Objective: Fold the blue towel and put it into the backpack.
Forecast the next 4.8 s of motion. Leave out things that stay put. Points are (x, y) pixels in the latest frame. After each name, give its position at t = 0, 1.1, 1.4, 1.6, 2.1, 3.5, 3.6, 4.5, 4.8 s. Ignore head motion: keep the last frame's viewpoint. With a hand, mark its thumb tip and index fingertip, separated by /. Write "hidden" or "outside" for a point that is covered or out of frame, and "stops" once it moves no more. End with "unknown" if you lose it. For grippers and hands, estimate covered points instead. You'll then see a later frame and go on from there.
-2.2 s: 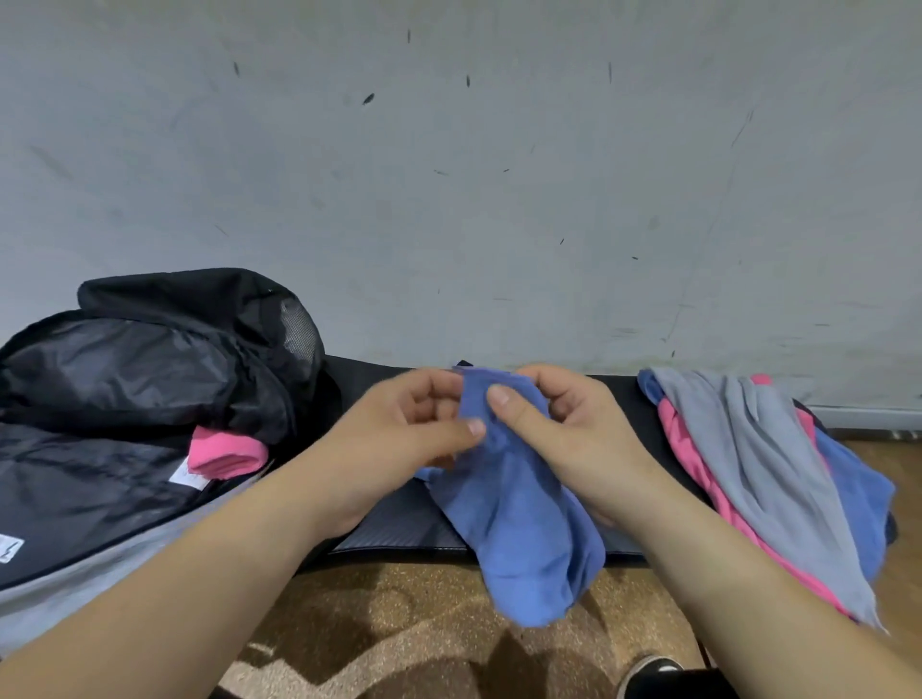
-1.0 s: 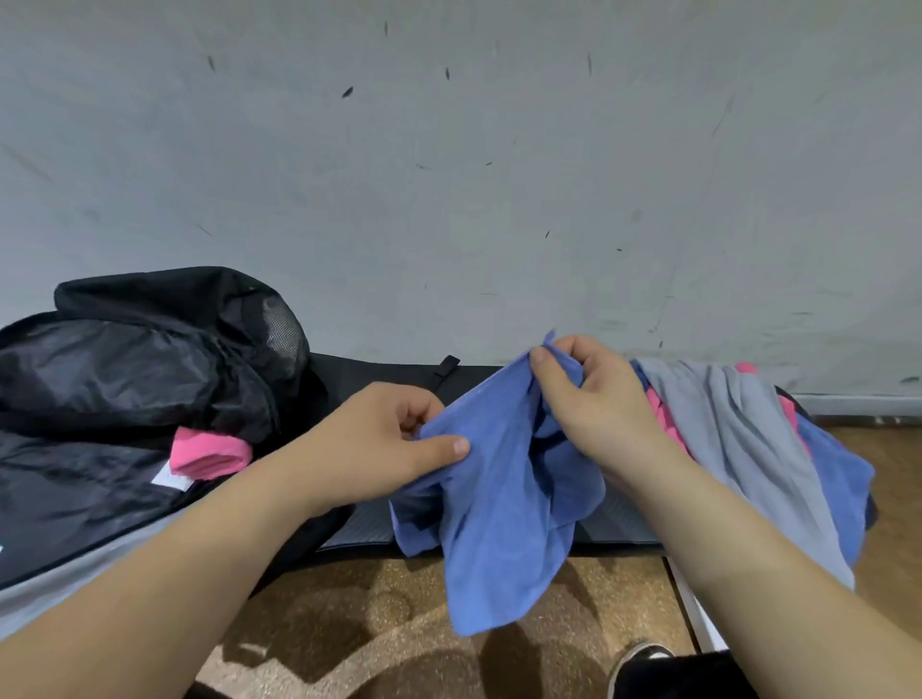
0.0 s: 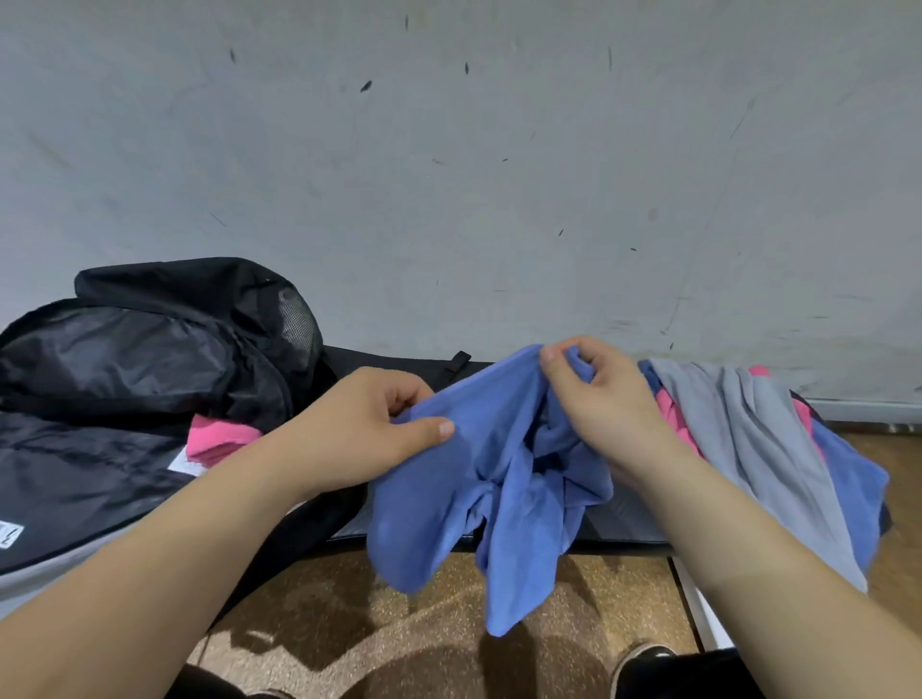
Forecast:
blue towel: (497, 476) (482, 484) (483, 493) (483, 497) (484, 494) (452, 495) (475, 487) (502, 489) (513, 470)
left hand: (445, 425)/(430, 433) (456, 366)/(447, 398) (461, 374)/(456, 411) (467, 379)/(478, 413) (459, 389)/(473, 404) (330, 370)/(352, 389) (339, 377)/(363, 391) (361, 385)/(389, 395) (367, 375)/(392, 387)
right hand: (546, 349)/(548, 380) (494, 372)/(494, 370) (487, 385)/(480, 379) (479, 385)/(467, 379) (492, 400)/(474, 362) (602, 411)/(602, 425) (624, 389)/(619, 403) (653, 401)/(645, 392) (673, 389)/(671, 385)

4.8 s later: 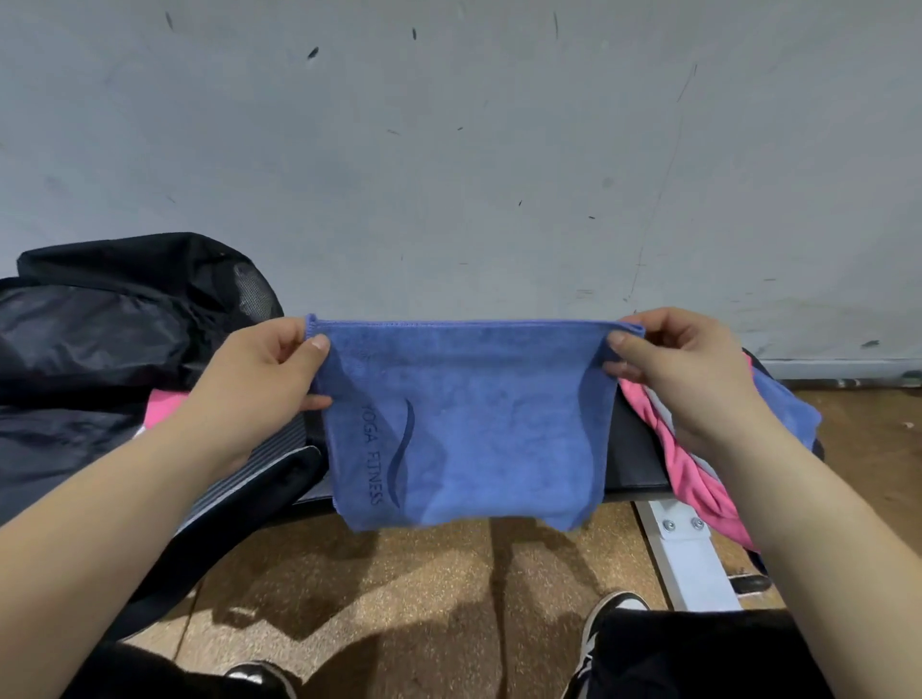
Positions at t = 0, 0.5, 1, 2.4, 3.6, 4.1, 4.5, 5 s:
blue towel: (467, 421) (484, 412) (484, 398) (489, 416) (426, 406) (431, 397) (417, 410) (440, 399)
left hand: (319, 336)/(346, 348) (362, 314)/(367, 337) (354, 338)/(377, 330) (391, 394)/(378, 383) (409, 372)/(438, 365) (396, 365)/(357, 320) (394, 358)/(397, 352) (438, 403)/(429, 348)
right hand: (615, 338)/(613, 333) (585, 309)/(584, 301) (592, 350)/(589, 344) (565, 367)/(578, 361) (425, 334)/(426, 346) (452, 340)/(442, 336) (452, 332)/(461, 349) (453, 357)/(477, 347)

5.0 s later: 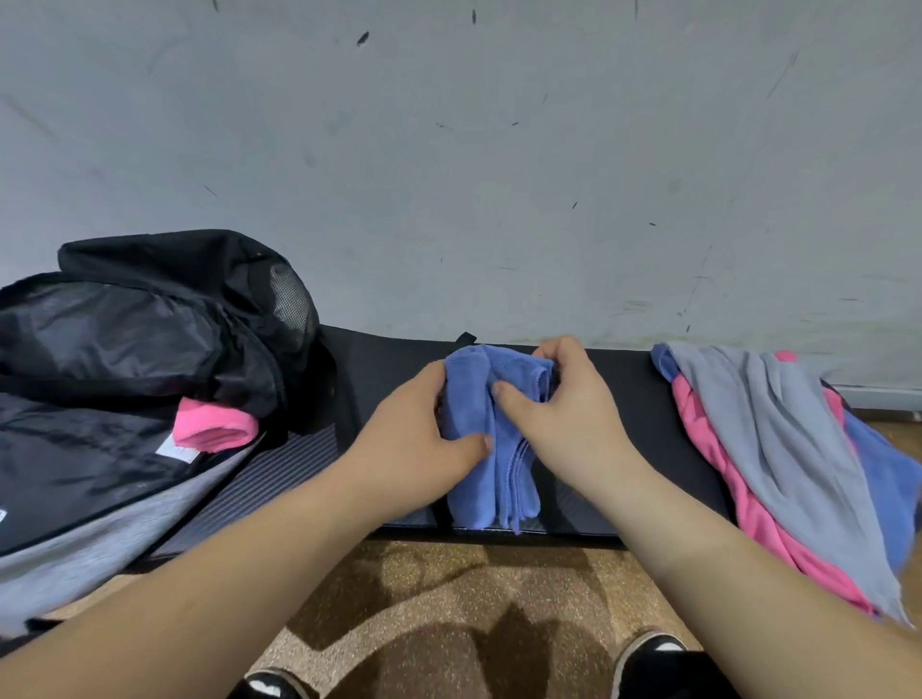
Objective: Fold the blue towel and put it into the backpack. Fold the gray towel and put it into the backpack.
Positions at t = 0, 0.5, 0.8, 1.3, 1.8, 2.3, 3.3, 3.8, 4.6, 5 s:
blue towel: (487, 432) (486, 410) (455, 396) (373, 466) (244, 452) outside (147, 410) (130, 428) stops
gray towel: (784, 454) (784, 454) (784, 454) (784, 454) (784, 454) (784, 454) (784, 454) (784, 454) (784, 454) (804, 441)
left hand: (486, 439)/(478, 374) (467, 396)/(476, 362) (480, 427)/(469, 392) (352, 448)/(370, 395) (173, 459)/(203, 395) outside (115, 402)/(103, 393) (69, 407)/(111, 389) (597, 405)/(623, 407) (600, 429)/(622, 434)
right hand: (504, 386)/(532, 377) (497, 370)/(512, 374) (498, 352)/(459, 371) (371, 411)/(385, 347) (280, 348)/(290, 377) (128, 398)/(139, 363) (117, 363)/(116, 328) (155, 355)/(179, 384) (762, 403)/(760, 400) (826, 404)/(813, 412)

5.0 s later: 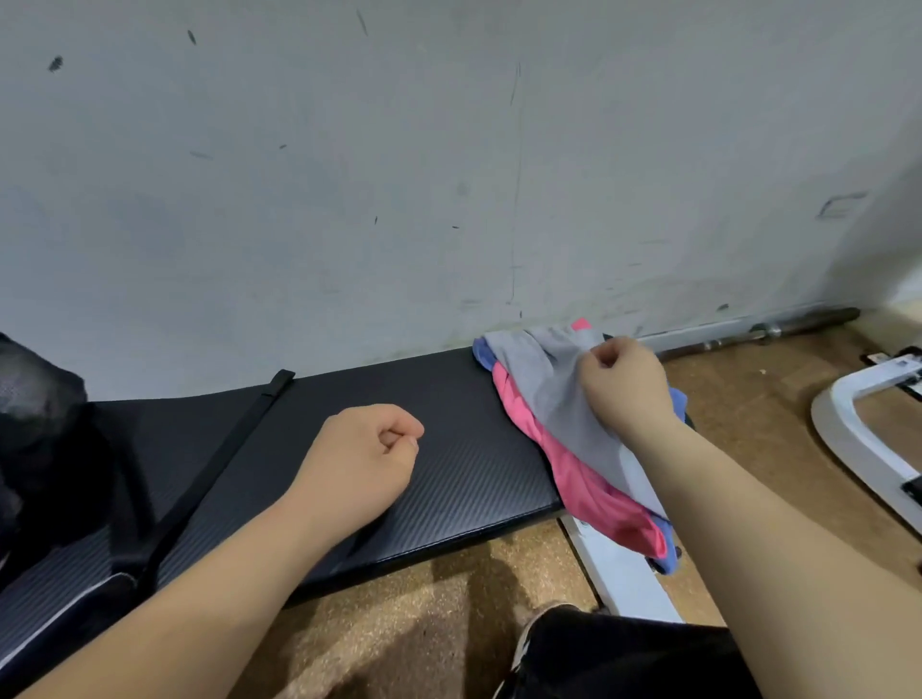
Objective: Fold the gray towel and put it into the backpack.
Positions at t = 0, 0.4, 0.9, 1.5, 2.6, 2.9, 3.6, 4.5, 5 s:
gray towel: (573, 401) (448, 365) (316, 543) (253, 564) (275, 521) (252, 537) (176, 506) (195, 549) (193, 550)
left hand: (406, 439)/(425, 439) (358, 377)/(338, 310) (266, 509)/(225, 506) (186, 510)/(122, 554) (111, 440)/(144, 439) (146, 423)/(148, 401) (47, 412)/(47, 408) (169, 423)/(189, 402) (163, 423)/(185, 409)
right hand: (596, 362)/(590, 371) (459, 347)/(466, 336) (318, 438)/(342, 445) (279, 434)/(289, 437) (285, 342)/(294, 368) (158, 391)/(175, 405) (294, 390)/(335, 420) (206, 399)/(199, 397) (192, 400)/(194, 403)

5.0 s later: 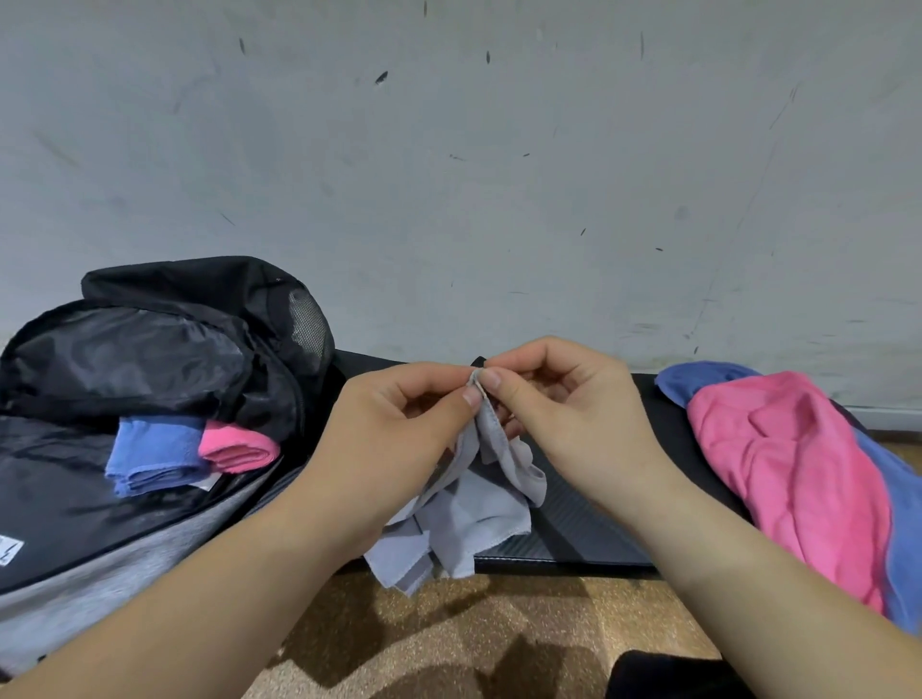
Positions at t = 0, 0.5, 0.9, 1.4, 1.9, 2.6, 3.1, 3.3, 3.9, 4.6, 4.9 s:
gray towel: (464, 502) (457, 482) (435, 561) (438, 496) (524, 485) (553, 490) (536, 472) (534, 474) (539, 477) (536, 535) (534, 535)
left hand: (470, 389)/(487, 381) (463, 377)/(467, 385) (350, 356)/(357, 355) (334, 335)/(345, 340) (373, 342)/(382, 352) (414, 376)/(409, 383) (411, 333)/(411, 340) (415, 347)/(414, 356) (415, 345)/(413, 352) (385, 505)/(404, 502) (367, 555)/(403, 568)
right hand: (491, 375)/(493, 378) (501, 413)/(483, 349) (508, 541)/(546, 482) (583, 449)/(588, 437) (674, 375)/(682, 380) (699, 385)/(714, 395) (669, 337)/(677, 348) (661, 351)/(671, 361) (674, 361)/(687, 372) (686, 552)/(691, 540) (669, 600)/(671, 591)

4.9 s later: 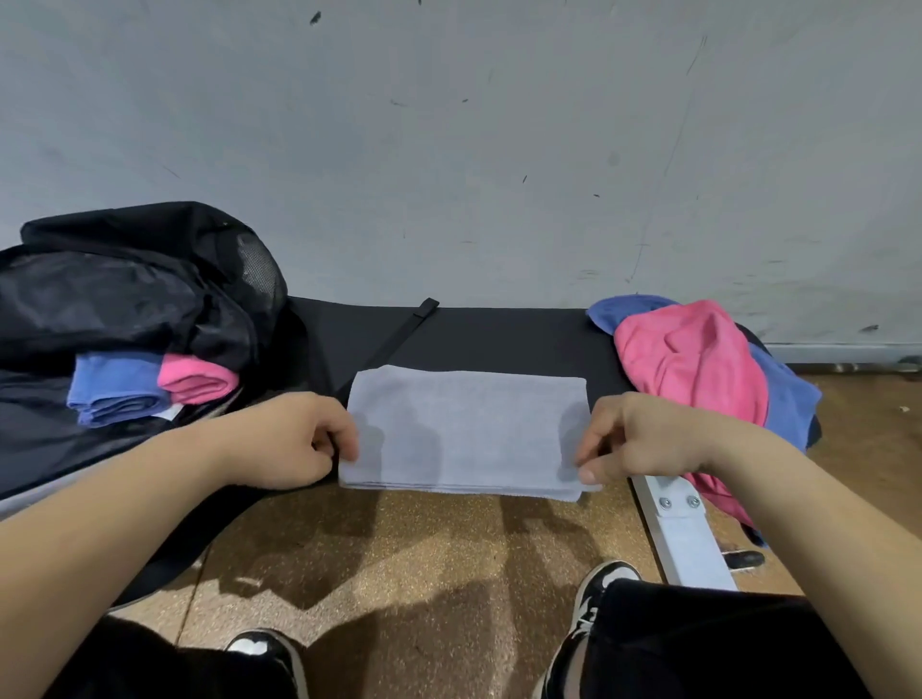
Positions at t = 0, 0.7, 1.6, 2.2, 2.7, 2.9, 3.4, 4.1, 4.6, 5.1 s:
gray towel: (467, 432) (472, 432) (487, 427) (494, 430) (490, 399) (477, 380) (458, 367) (454, 364) (476, 347) (449, 373)
left hand: (319, 456)/(352, 464) (383, 386)/(375, 384) (390, 371)/(376, 381) (408, 378)/(402, 362) (403, 347)/(386, 351) (385, 338)/(401, 337) (364, 311)/(363, 334) (455, 315)/(474, 302) (427, 298)/(395, 265) (428, 320)/(405, 336)
right hand: (579, 477)/(583, 471) (550, 390)/(560, 386) (495, 400)/(484, 366) (542, 371)/(531, 349) (572, 357)/(588, 354) (570, 348)/(566, 343) (557, 309)/(565, 320) (459, 294)/(466, 308) (491, 301)/(491, 294) (463, 313)/(478, 319)

